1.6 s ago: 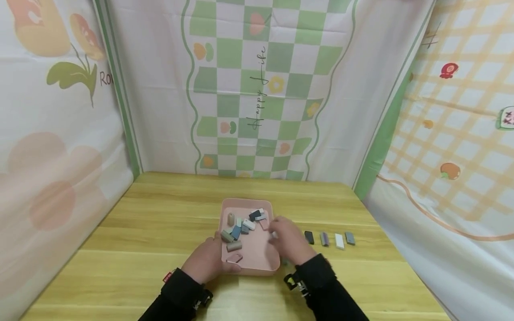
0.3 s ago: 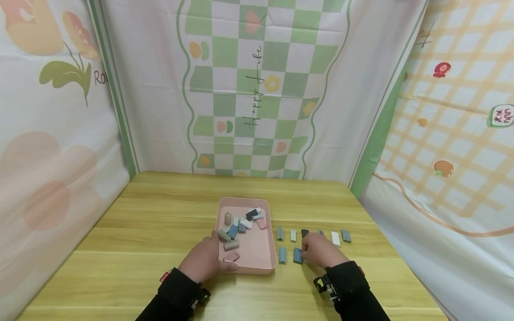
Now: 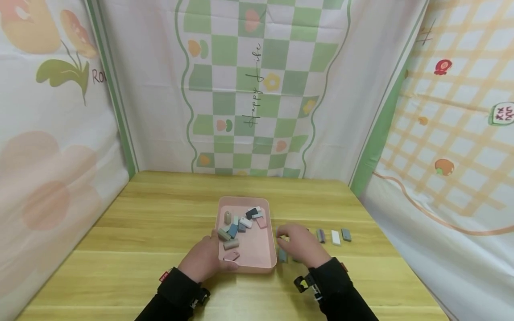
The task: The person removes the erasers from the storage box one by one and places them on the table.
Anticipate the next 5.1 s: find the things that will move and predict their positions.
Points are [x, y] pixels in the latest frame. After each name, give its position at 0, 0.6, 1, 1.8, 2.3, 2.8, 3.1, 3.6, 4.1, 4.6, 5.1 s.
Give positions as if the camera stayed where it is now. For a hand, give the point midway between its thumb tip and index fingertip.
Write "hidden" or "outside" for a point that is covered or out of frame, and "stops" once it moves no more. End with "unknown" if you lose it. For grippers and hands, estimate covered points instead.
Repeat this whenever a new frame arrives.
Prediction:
small white eraser: [228, 259] [229, 260] [230, 260] hidden hidden [311, 238] [313, 249] [316, 251] stops
right hand: [285, 242] [235, 262] [242, 264] [243, 263] [272, 244] [315, 242] [322, 252] [323, 251] [274, 240] [239, 257] [239, 257]

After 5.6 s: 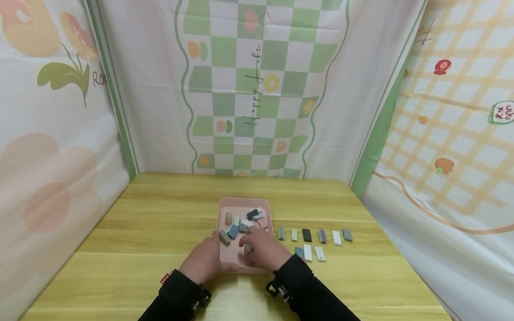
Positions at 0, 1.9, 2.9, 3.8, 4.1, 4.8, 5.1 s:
long gray-beige eraser: [247, 249] hidden [330, 250] stops
pink eraser: [242, 253] [242, 253] [252, 254] [346, 249] stops
right hand: [252, 253] [329, 245] [261, 258] [361, 253] [362, 253] unknown

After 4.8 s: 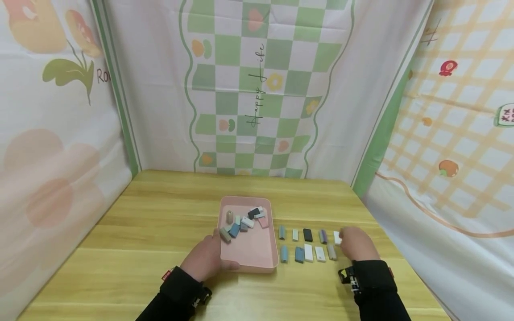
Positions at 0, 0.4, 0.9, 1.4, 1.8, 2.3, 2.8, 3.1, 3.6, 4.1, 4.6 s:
light blue eraser: [259, 216] [259, 216] hidden hidden hidden hidden hidden hidden [267, 222] [291, 233] [291, 261]

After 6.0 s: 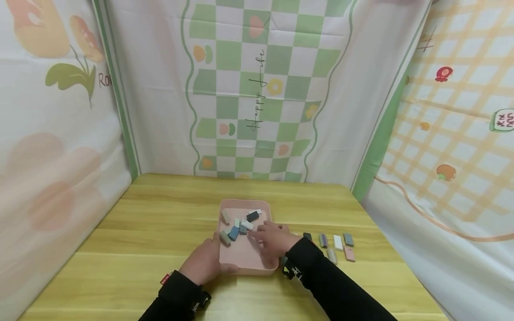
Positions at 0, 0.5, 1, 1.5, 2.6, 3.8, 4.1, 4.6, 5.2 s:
white eraser with mark: [247, 225] [247, 225] [249, 228] [251, 231] [301, 239] [302, 273] [305, 278] stops
pink eraser: [263, 240] [263, 240] [263, 240] [263, 240] [263, 240] [263, 240] [263, 240] [259, 242] [271, 230]
right hand: [265, 245] [261, 232] unknown

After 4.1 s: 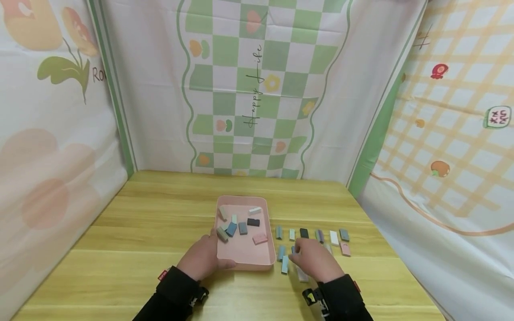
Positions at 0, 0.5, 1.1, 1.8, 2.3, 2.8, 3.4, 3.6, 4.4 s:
pink eraser: [259, 238] [257, 238] [268, 227] [313, 269] [315, 272] hidden hidden hidden hidden
left hand: [232, 248] [234, 248] [235, 247] [233, 248] [233, 247] [234, 248] [235, 247] [237, 243] [228, 228]
right hand: [299, 257] [261, 238] [273, 232] [323, 267] [308, 252] [269, 262] [268, 258] [269, 260] [271, 261]

